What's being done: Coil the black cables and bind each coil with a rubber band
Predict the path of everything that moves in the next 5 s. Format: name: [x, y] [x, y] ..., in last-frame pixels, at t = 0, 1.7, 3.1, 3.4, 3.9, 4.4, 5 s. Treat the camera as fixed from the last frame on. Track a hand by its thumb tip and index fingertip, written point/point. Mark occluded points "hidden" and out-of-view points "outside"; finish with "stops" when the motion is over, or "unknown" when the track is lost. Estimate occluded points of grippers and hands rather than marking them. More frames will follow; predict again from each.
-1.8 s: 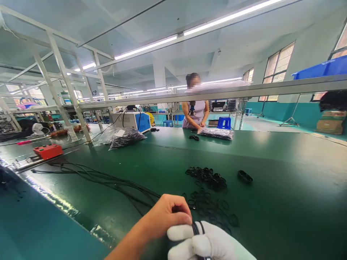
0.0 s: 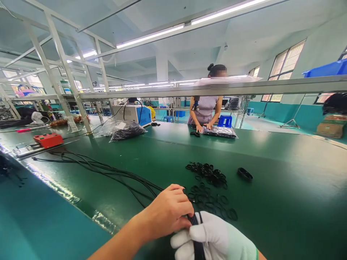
black cable: [197, 233] [204, 236] [208, 215] [208, 215] [202, 228] [202, 227] [222, 205]
left hand: [190, 220]/[188, 217] [196, 221]/[211, 226] [175, 187]/[177, 189] [179, 192]/[183, 195] [188, 213]/[198, 212] [188, 209]/[201, 207] [178, 198]/[181, 199]

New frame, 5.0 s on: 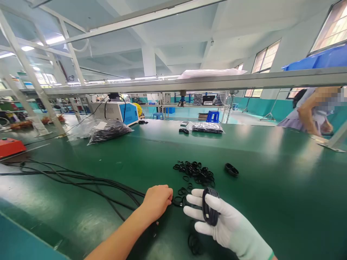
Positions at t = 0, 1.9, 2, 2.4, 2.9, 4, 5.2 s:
black cable: [210, 207] [191, 224] [191, 226] [199, 221] [200, 220] [183, 226] hidden
black rubber band: [177, 201] [195, 233] [199, 237] hidden hidden hidden hidden
left hand: [167, 201]/[171, 202] [192, 254]/[197, 211] outside/[197, 217] [177, 219]/[183, 231] [183, 205]/[188, 195] [181, 207]/[189, 198] [127, 210]/[135, 211]
right hand: [207, 196]/[196, 193] [182, 250]/[177, 202] [178, 241]/[174, 203] [187, 238]/[185, 213] [192, 240]/[181, 207] [188, 199]/[170, 215] unknown

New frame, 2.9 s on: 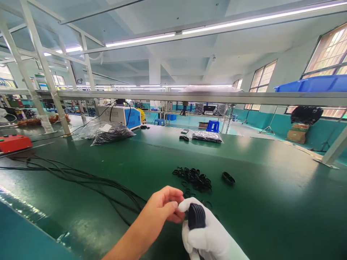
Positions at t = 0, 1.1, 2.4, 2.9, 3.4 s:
black cable: [196, 219] [181, 223] hidden [225, 178] [227, 183]
black cable: hidden hidden hidden [124, 200] [153, 197]
left hand: [181, 207]/[186, 198] [178, 209]/[186, 202] [125, 213]/[132, 214] [121, 205]/[122, 206] [138, 190]/[141, 185]
right hand: [188, 241]/[179, 211] [185, 202]/[167, 217] unknown

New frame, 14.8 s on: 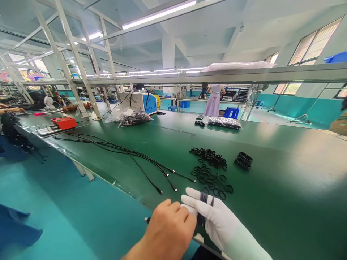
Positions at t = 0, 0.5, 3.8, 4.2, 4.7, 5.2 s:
black cable: [203, 209] [193, 230] [195, 204] [200, 200] [199, 197] [196, 202]
left hand: [186, 218]/[186, 229] [188, 217]/[184, 213] [188, 193]/[199, 200] [188, 185]/[197, 183] [188, 186]/[193, 182] [188, 190]/[196, 190]
right hand: [193, 198]/[188, 191] [189, 236]/[183, 221] unknown

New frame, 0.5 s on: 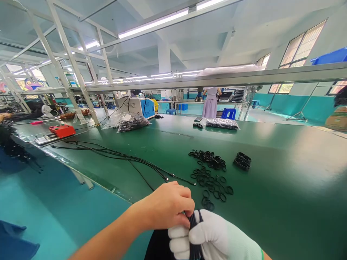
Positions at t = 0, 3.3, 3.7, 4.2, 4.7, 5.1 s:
black cable: [195, 235] [196, 208] [201, 203] [200, 200] [198, 205] [195, 206]
left hand: [190, 222]/[186, 218] [188, 196]/[200, 203] [188, 189]/[197, 186] [189, 190]/[194, 185] [189, 193]/[197, 193] [187, 190]/[200, 192]

